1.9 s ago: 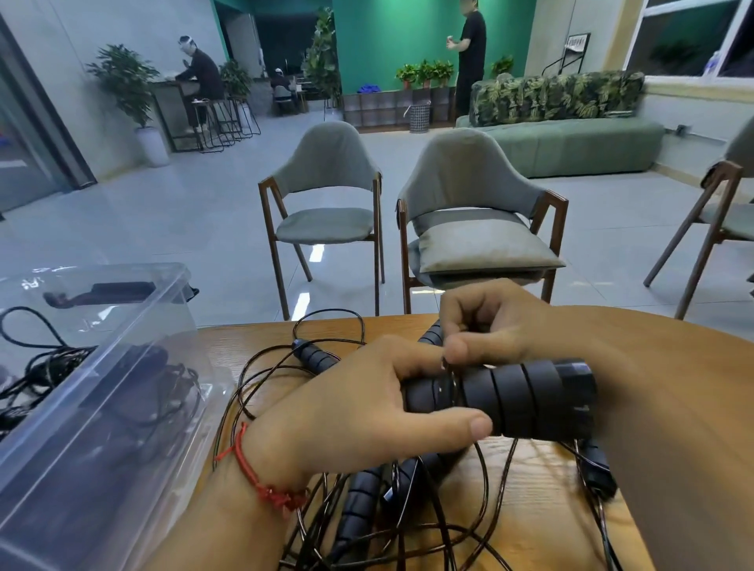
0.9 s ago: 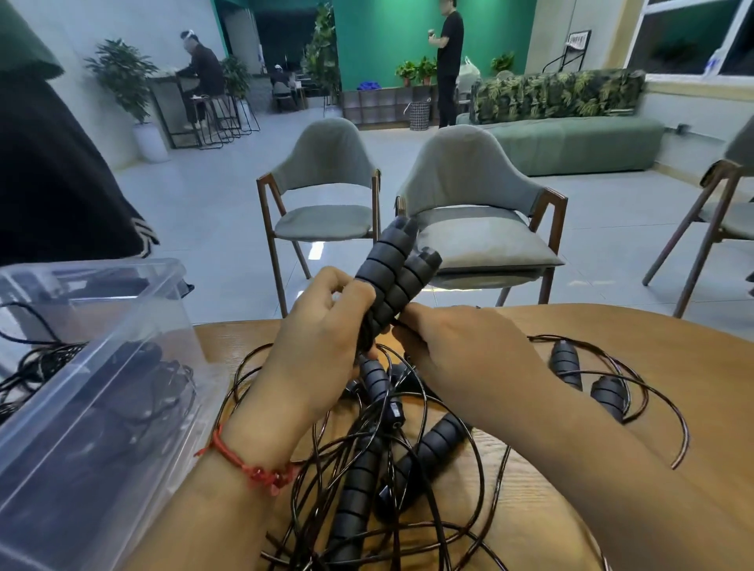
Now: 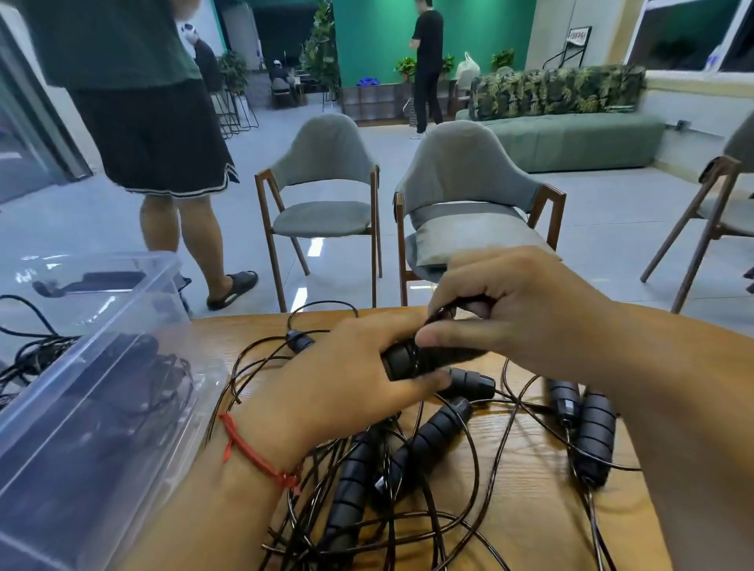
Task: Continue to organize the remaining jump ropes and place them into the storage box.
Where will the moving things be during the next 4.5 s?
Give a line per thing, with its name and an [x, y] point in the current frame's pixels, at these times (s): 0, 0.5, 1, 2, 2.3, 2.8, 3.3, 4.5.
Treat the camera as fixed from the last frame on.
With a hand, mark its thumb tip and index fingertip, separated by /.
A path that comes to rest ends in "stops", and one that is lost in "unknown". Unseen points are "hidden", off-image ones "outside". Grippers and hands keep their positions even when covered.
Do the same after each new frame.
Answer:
black jump rope with foam handles: [430, 353] [480, 380] [448, 283] [401, 312] [432, 331] [462, 344] [358, 239] [454, 373]
left hand: [452, 377]/[453, 344] [456, 420]/[463, 357] [429, 312]/[437, 289] [428, 330]/[408, 293] [443, 355]/[438, 318] [454, 382]/[441, 326] [372, 262]/[357, 247] [453, 409]/[460, 346]
right hand: [419, 334]/[431, 327] [475, 339]/[482, 330] [431, 312]/[439, 324] [415, 296]/[427, 309] [433, 285]/[441, 290] [462, 279]/[471, 290] [402, 294]/[402, 306] [454, 325]/[470, 321]

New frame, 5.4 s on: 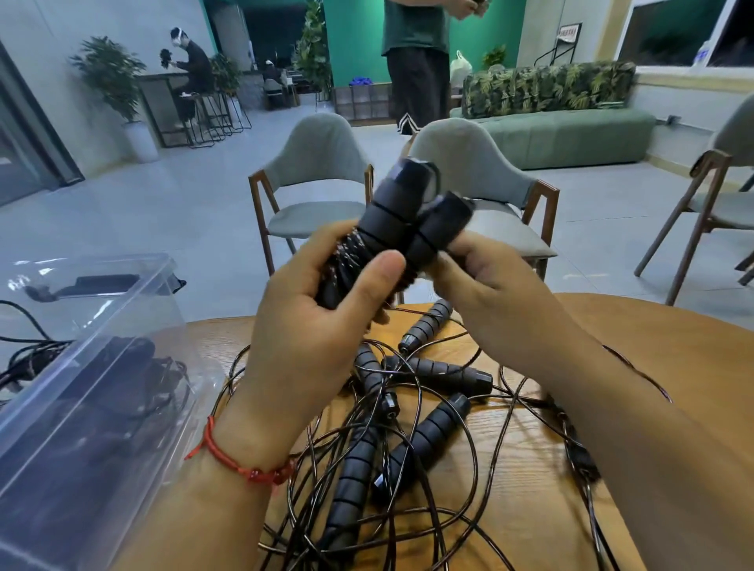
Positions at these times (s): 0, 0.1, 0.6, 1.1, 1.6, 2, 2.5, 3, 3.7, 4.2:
black jump rope with foam handles: [389, 235] [365, 234] [386, 273] [416, 366] [420, 296] [368, 251] [368, 275] [409, 356] [435, 328] [388, 277]
left hand: [392, 258]/[386, 237] [374, 252]/[363, 240] [399, 308]/[383, 267] [436, 395]/[435, 359] [426, 338]/[415, 275] [384, 269]/[372, 260] [390, 296]/[366, 262] [441, 388]/[434, 337] [429, 359]/[420, 286] [391, 280]/[384, 261]
right hand: [416, 253]/[415, 281] [412, 263]/[410, 292] [402, 293]/[406, 298] [416, 363]/[434, 339] [442, 308]/[438, 295] [403, 284]/[392, 289] [401, 299]/[418, 306] [411, 354]/[428, 347] [425, 297]/[428, 310] [429, 288]/[420, 297]

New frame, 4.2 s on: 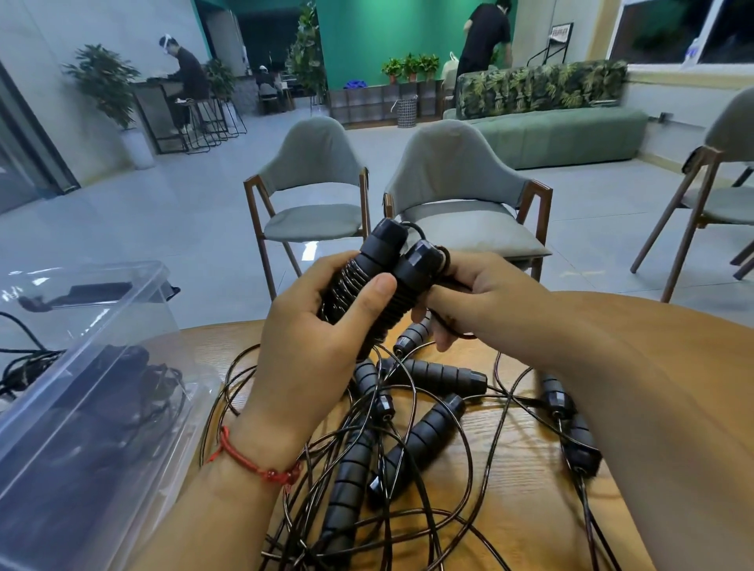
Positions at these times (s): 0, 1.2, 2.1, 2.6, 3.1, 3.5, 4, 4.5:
black jump rope with foam handles: [379, 280] [398, 280] outside outside outside outside outside outside
left hand: [382, 283]/[375, 264] [366, 280]/[377, 233] outside outside outside outside outside outside
right hand: [420, 290]/[412, 299] [407, 249]/[387, 256] outside outside outside outside outside outside

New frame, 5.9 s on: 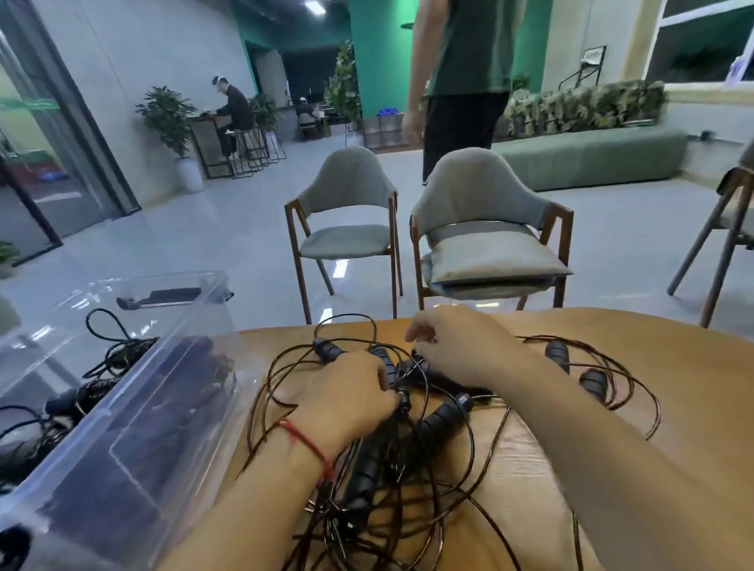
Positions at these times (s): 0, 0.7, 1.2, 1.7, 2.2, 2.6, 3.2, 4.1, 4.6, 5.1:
black jump rope with foam handles: [577, 372] [570, 380] [441, 227] [561, 366] [557, 372] [469, 235] [558, 368] [457, 259] [404, 298] [563, 357]
left hand: [398, 388]/[387, 391] [373, 292]/[387, 310] [401, 307]/[420, 314] [361, 275]/[384, 294] [351, 269]/[371, 284] [376, 325]/[381, 341] [364, 279]/[384, 278] [378, 330]/[388, 346] [409, 310]/[409, 316] [301, 243]/[331, 243]
right hand: [423, 341]/[404, 335] [411, 340]/[405, 332] [442, 247]/[432, 237] [379, 316]/[369, 310] [353, 350]/[365, 360] [451, 243]/[433, 250] [378, 333]/[367, 313] [451, 250]/[443, 254] [432, 270]/[427, 240] [416, 287]/[412, 275]

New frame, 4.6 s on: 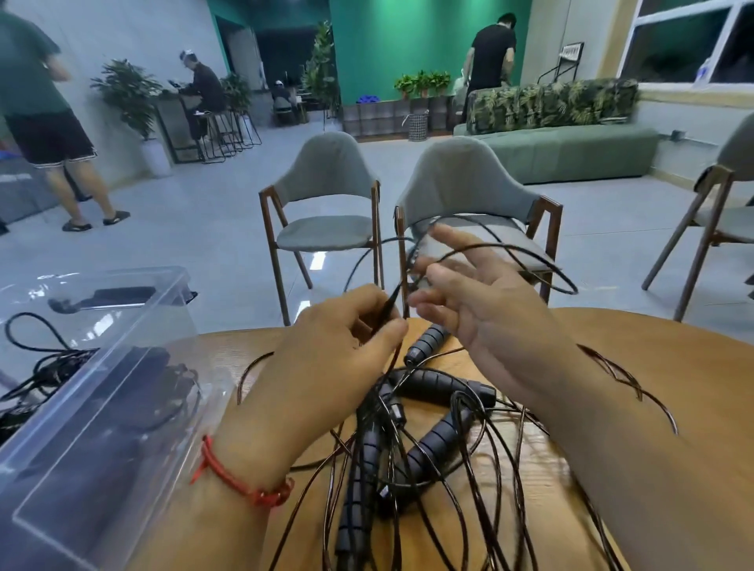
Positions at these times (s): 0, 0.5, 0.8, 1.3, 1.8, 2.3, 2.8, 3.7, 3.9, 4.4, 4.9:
black jump rope with foam handles: [395, 300] [591, 378] [586, 394] [587, 386] [587, 387] [524, 445] [488, 446] [429, 356] [445, 348] [414, 469] [420, 420]
left hand: [407, 320]/[407, 327] [273, 236]/[311, 237] [315, 247]/[348, 228] [390, 288]/[428, 304] [298, 256]/[331, 262] [410, 291]/[432, 324] [407, 302]/[437, 337] [341, 282]/[377, 298] [325, 241]/[401, 274] [355, 137]/[369, 144] outside
right hand: [433, 271]/[426, 235] [414, 292]/[408, 276] [333, 402]/[320, 388] [399, 295]/[380, 300] [369, 333]/[338, 378] [434, 263]/[419, 278] [436, 259]/[397, 270] [406, 319]/[388, 289] [421, 324]/[392, 283] [375, 468]/[356, 436] [379, 381]/[363, 344]

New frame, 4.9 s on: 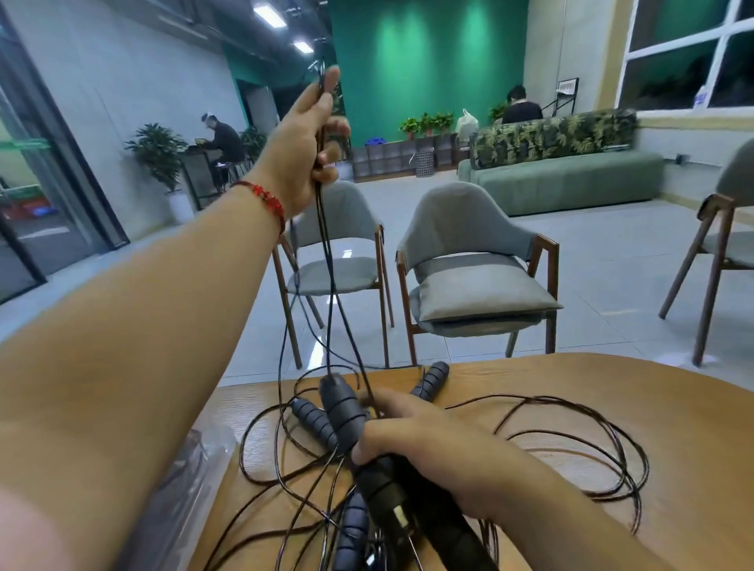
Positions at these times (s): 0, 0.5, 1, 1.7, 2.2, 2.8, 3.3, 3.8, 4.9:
black jump rope with foam handles: [395, 489] [438, 408] [459, 492] [459, 568] outside outside [415, 565] [417, 538] [488, 433]
left hand: [323, 103]/[343, 82] [338, 180]/[359, 183] [375, 201]/[395, 219] [286, 418]/[256, 434] [247, 199]/[251, 206] [296, 243]/[308, 283] [199, 116]/[226, 156] [228, 92]/[232, 97] [337, 166]/[354, 178]
right hand: [352, 454]/[340, 415] [430, 364]/[409, 337] [423, 312]/[417, 316] [355, 133]/[337, 162] outside unknown

